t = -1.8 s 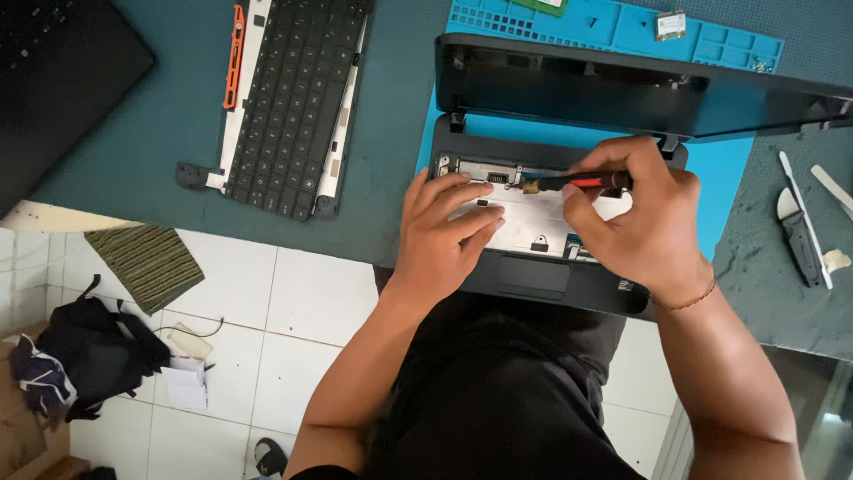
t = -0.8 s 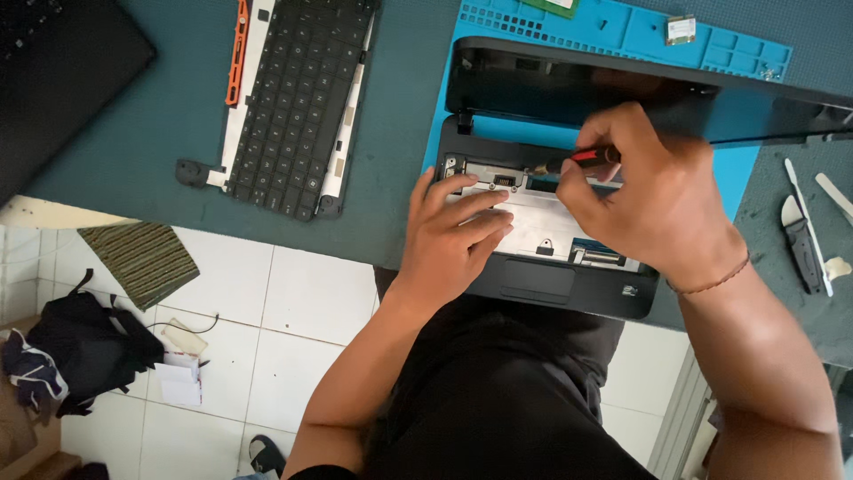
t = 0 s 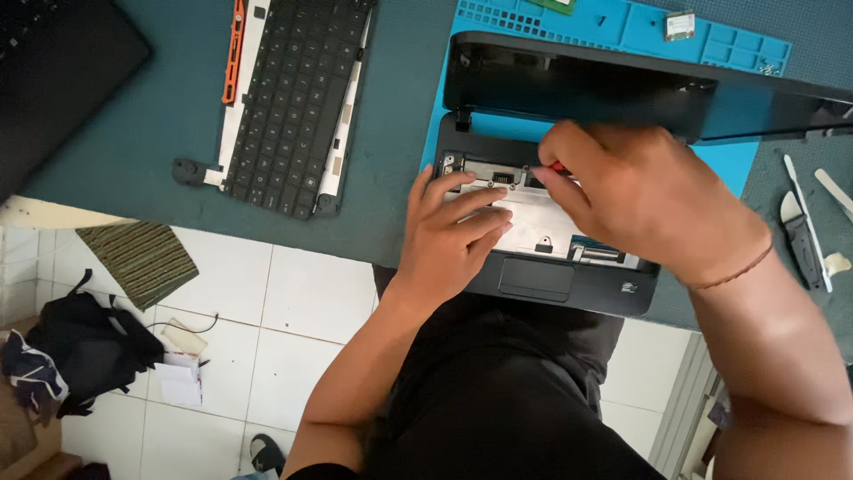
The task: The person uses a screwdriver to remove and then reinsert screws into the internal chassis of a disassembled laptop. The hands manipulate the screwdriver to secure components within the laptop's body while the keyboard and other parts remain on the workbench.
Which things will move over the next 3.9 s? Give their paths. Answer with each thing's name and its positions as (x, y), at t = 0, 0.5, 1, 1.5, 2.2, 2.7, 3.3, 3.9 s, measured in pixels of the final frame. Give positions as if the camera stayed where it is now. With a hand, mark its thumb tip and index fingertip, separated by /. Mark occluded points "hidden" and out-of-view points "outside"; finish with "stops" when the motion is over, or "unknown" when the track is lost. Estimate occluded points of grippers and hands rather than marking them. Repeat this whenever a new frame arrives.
right hand: (548, 172)/(566, 161) (549, 171)/(572, 158) (555, 171)/(551, 164) (590, 169)/(549, 159) (552, 168)/(559, 156) (557, 172)/(549, 163) (552, 169)/(557, 156) (565, 172)/(547, 158)

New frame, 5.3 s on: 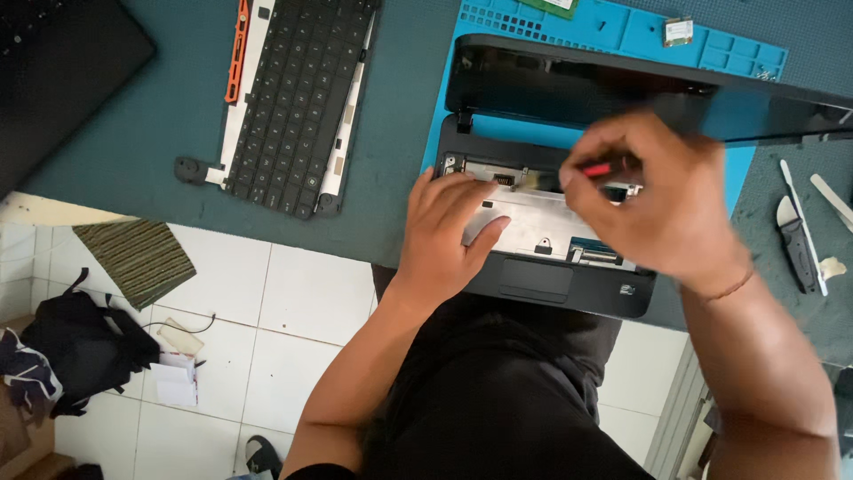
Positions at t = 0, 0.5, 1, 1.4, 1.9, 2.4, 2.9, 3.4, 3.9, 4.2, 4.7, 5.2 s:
black and red screwdriver: (581, 173) (575, 182) (564, 178) (520, 183) (529, 188) (533, 185) (533, 185) (536, 183) (535, 183) (533, 187) (536, 184) (537, 181)
left hand: (505, 221)/(497, 189) (502, 221)/(502, 212) (503, 219)/(501, 209) (503, 217)/(497, 195) (502, 217)/(489, 188) (501, 217)/(494, 187) (503, 218)/(505, 191) (504, 219)/(506, 192) (487, 229)/(499, 187) (502, 225)/(503, 193) stops
right hand: (566, 166)/(578, 154) (570, 179)/(590, 159) (561, 174)/(574, 152) (529, 186)/(552, 190) (531, 208)/(532, 178) (531, 198)/(535, 171) (530, 199)/(537, 170) (532, 192)/(543, 170) (532, 189)/(537, 172) (537, 194)/(530, 182) (529, 185)/(537, 165) (529, 184)/(540, 169)

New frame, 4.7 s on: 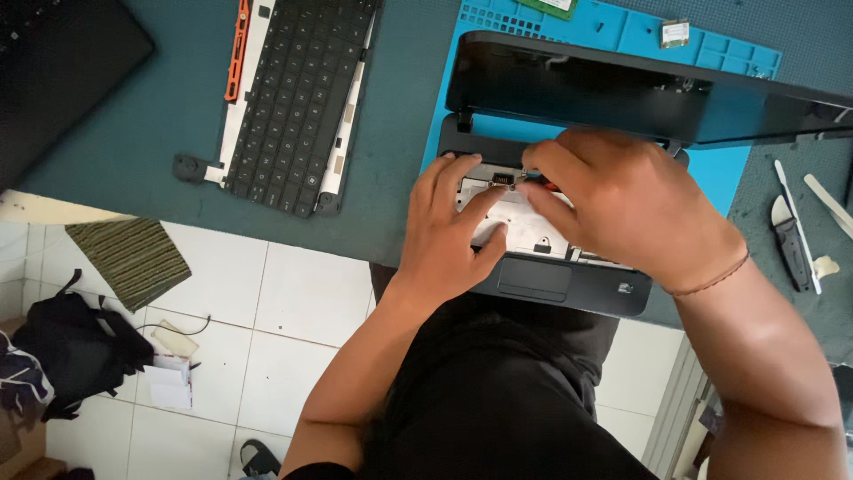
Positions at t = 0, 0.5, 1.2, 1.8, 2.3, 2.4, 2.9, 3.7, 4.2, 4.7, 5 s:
black and red screwdriver: (538, 183) (539, 180) (536, 184) (536, 185) (538, 184) (538, 184) (539, 183) (573, 171) (622, 172) (585, 160) (582, 160)
right hand: (531, 183)/(539, 164) (531, 182)/(542, 168) (531, 193)/(536, 170) (539, 186)/(533, 172) (544, 186)/(534, 169) (530, 194)/(540, 162) (535, 186)/(539, 172) (573, 179)/(577, 148) (630, 164)/(668, 155) (575, 158)/(597, 145) (571, 157)/(590, 143)

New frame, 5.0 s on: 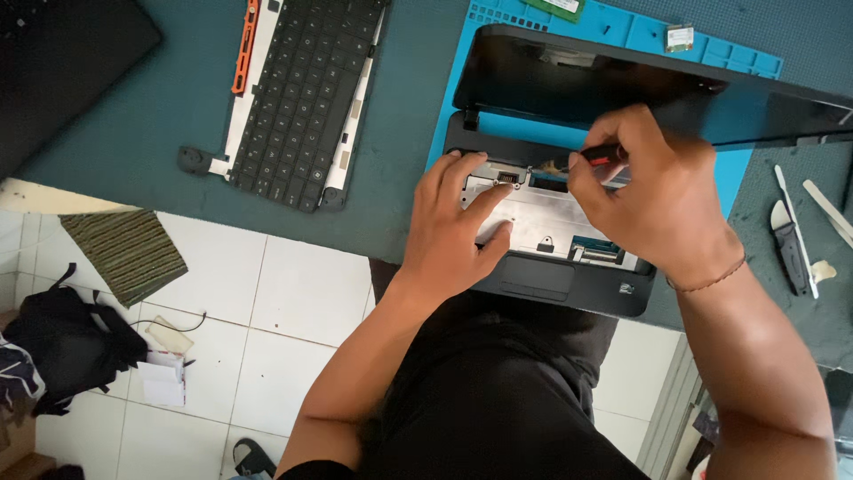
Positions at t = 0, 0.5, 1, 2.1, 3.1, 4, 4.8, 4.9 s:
black and red screwdriver: (586, 159) (578, 187) (583, 196) (581, 201) (579, 170) (556, 167) (562, 162) (567, 158)
left hand: (509, 219)/(507, 189) (503, 218)/(501, 199) (500, 213)/(505, 204) (506, 213)/(510, 203) (527, 227)/(512, 179) (523, 221)/(514, 179) stops
right hand: (576, 156)/(595, 142) (570, 184)/(598, 168) (575, 190)/(607, 175) (570, 201)/(592, 180) (577, 172)/(595, 154) (530, 170)/(589, 170) (559, 172)/(584, 155) (547, 163)/(598, 151)

